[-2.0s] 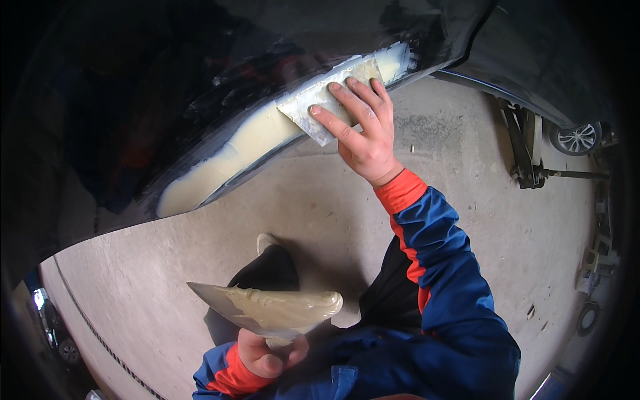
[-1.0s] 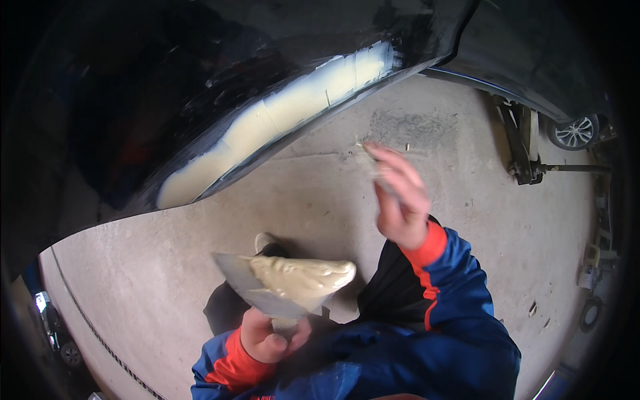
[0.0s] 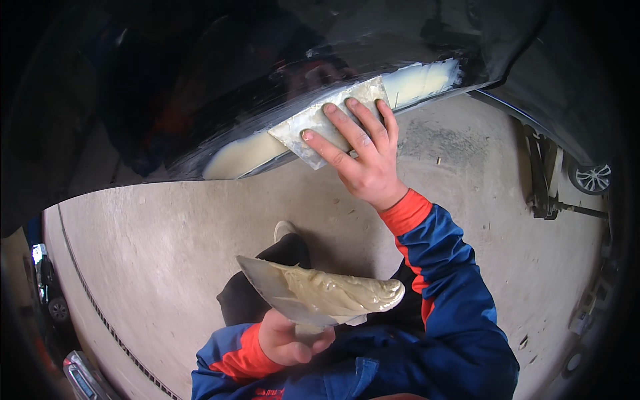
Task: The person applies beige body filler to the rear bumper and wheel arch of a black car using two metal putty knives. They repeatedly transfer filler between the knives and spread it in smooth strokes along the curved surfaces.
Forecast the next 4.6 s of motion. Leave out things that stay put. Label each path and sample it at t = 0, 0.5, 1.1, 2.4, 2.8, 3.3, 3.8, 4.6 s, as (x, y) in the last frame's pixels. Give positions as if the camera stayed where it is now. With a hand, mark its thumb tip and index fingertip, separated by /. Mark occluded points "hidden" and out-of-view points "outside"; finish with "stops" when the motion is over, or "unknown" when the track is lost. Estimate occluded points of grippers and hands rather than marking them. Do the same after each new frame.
triangular putty knife with handle: (314, 298) (320, 303) (341, 286) (326, 305) (327, 306) (361, 281) (329, 301) (327, 302)
rectangular metal filler spreader: (330, 121) (331, 139) (449, 278) (269, 163) (283, 172) (462, 241) (351, 132) (342, 135)
left hand: (296, 360)/(325, 298) (303, 369)/(333, 305) (336, 345)/(345, 330) (314, 381)/(338, 339) (315, 378)/(340, 336) (341, 354)/(350, 334) (315, 373)/(342, 330) (314, 375)/(343, 319)
right hand: (331, 150)/(309, 136) (332, 163)/(312, 153) (446, 291)/(426, 277) (270, 190)/(246, 181) (294, 194)/(265, 186) (452, 254)/(440, 233) (366, 160)/(333, 148) (345, 158)/(324, 146)

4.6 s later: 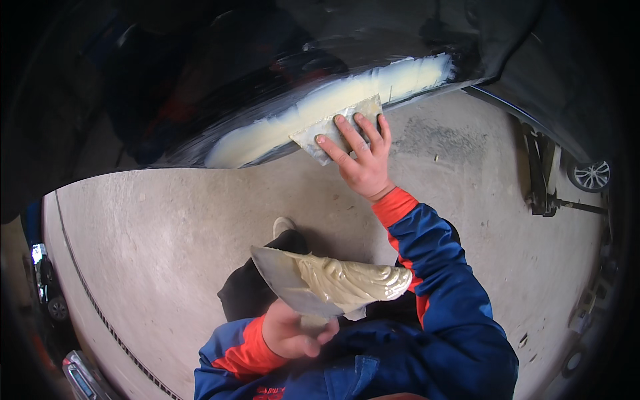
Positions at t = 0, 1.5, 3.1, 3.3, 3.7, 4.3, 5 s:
triangular putty knife with handle: (323, 286) (318, 280) (326, 265) (335, 224) (321, 202) (277, 263) (272, 284)
rectangular metal filler spreader: (338, 129) (377, 113) (433, 147) (435, 212) (394, 227) (406, 76) (400, 108)
left hand: (310, 359)/(339, 303) (306, 346)/(334, 289) (319, 332)/(336, 299) (332, 295)/(343, 268) (324, 258)/(329, 255) (290, 340)/(301, 267) (290, 364)/(305, 286)
right hand: (342, 150)/(321, 139) (387, 135)/(363, 119) (434, 157)/(430, 135) (433, 229)/(434, 210) (406, 251)/(385, 228) (412, 101)/(396, 75) (401, 128)/(386, 110)

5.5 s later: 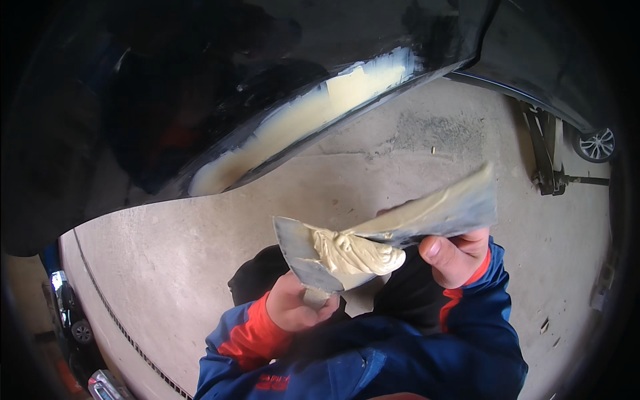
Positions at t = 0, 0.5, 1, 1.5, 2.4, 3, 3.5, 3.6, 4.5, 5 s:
triangular putty knife with handle: (328, 260) (278, 268) (270, 283) (270, 286) (306, 271) (274, 280) (273, 284) (274, 284) (339, 251) (350, 257)
rectangular metal filler spreader: (435, 213) (393, 123) (368, 89) (362, 99) (385, 264) (406, 69) (405, 87) (405, 90) (387, 194) (291, 164)
left hand: (309, 325)/(330, 297) (275, 331)/(301, 275) (264, 342)/(296, 281) (266, 345)/(289, 273) (293, 332)/(322, 283) (266, 337)/(297, 289) (264, 343)/(296, 285) (266, 342)/(295, 284) (331, 324)/(337, 300) (338, 335)/(343, 304)
right hand: (417, 249)/(398, 221) (411, 146)/(388, 122) (381, 109)/(354, 92) (374, 119)/(348, 103) (403, 259)/(383, 250) (415, 87)/(397, 71) (412, 103)/(394, 88) (412, 104)/(395, 90) (402, 204)/(385, 188) (292, 189)/(270, 181)

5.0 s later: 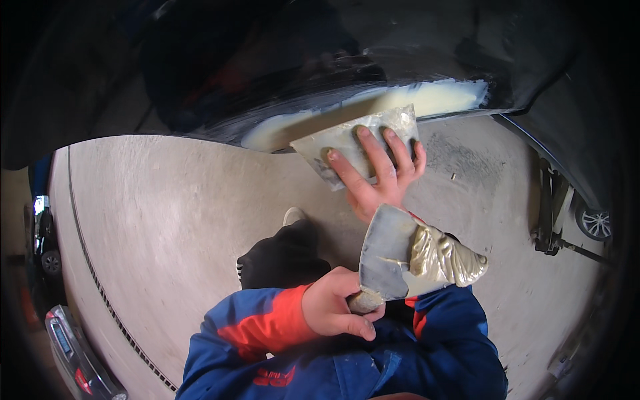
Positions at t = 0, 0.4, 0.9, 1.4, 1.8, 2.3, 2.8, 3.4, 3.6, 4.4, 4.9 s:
triangular putty knife with handle: (404, 260) (391, 265) (381, 272) (378, 273) (376, 262) (388, 262) (378, 259) (360, 239) (397, 246) (436, 258) (548, 286)
rectangular metal filler spreader: (358, 144) (332, 132) (324, 141) (329, 151) (442, 174) (399, 179) (299, 140) (418, 177) (508, 219) (528, 262) hidden
left hand: (373, 342)/(384, 309) (359, 352)/(378, 311) (346, 359)/(370, 314) (346, 362)/(371, 315) (354, 346)/(366, 309) (356, 343)/(372, 310) (340, 347)/(355, 309) (330, 309)/(364, 283) (356, 281)/(371, 289) (404, 273)/(392, 290) (557, 304)/(488, 348)
right hand: (347, 170)/(332, 154) (324, 160)/(305, 140) (325, 165)/(303, 148) (331, 171)/(308, 159) (432, 203)/(437, 181) (401, 209)/(397, 185) (296, 164)/(275, 151) (416, 200)/(416, 179) (495, 251)/(501, 221) (515, 286)/(518, 268) unknown

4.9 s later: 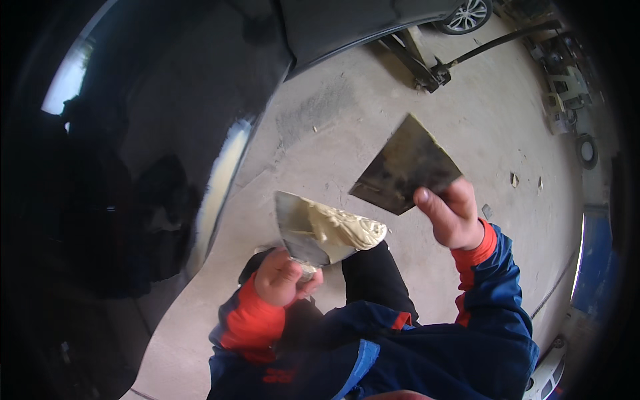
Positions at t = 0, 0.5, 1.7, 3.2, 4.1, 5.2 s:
triangular putty knife with handle: (319, 232) hidden hidden hidden hidden outside

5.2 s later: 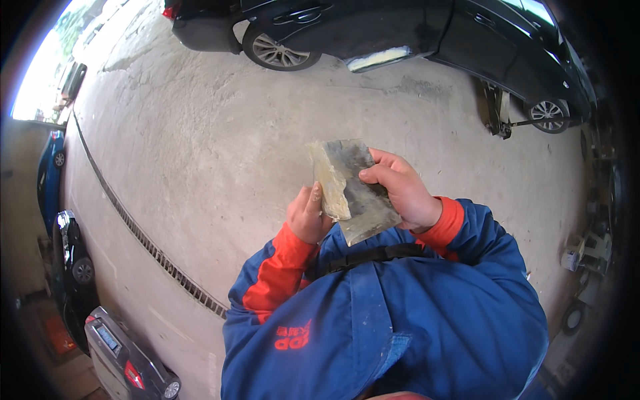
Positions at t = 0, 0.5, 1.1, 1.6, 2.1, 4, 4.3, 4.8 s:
triangular putty knife with handle: (325, 190) (332, 198) (291, 185) (228, 142) (165, 139) (96, 94) (96, 78) (98, 55)
rectangular metal filler spreader: (356, 190) (366, 199) (309, 150) (268, 142) (189, 97) (105, 77) (125, 59) (107, 26)
left hand: (332, 201)/(318, 176) (307, 210)/(312, 192) (272, 215)/(295, 213) (214, 171)/(235, 166) (155, 164)/(171, 157) (92, 101)/(96, 98) (91, 85)/(97, 82) (91, 62)/(99, 58)
right hand: (364, 174)/(343, 164) (376, 175)/(353, 160) (320, 166)/(295, 150) (280, 135)/(257, 139) (196, 101)/(185, 100) (107, 76)/(105, 75) (124, 60)/(126, 58) (107, 26)/(107, 25)

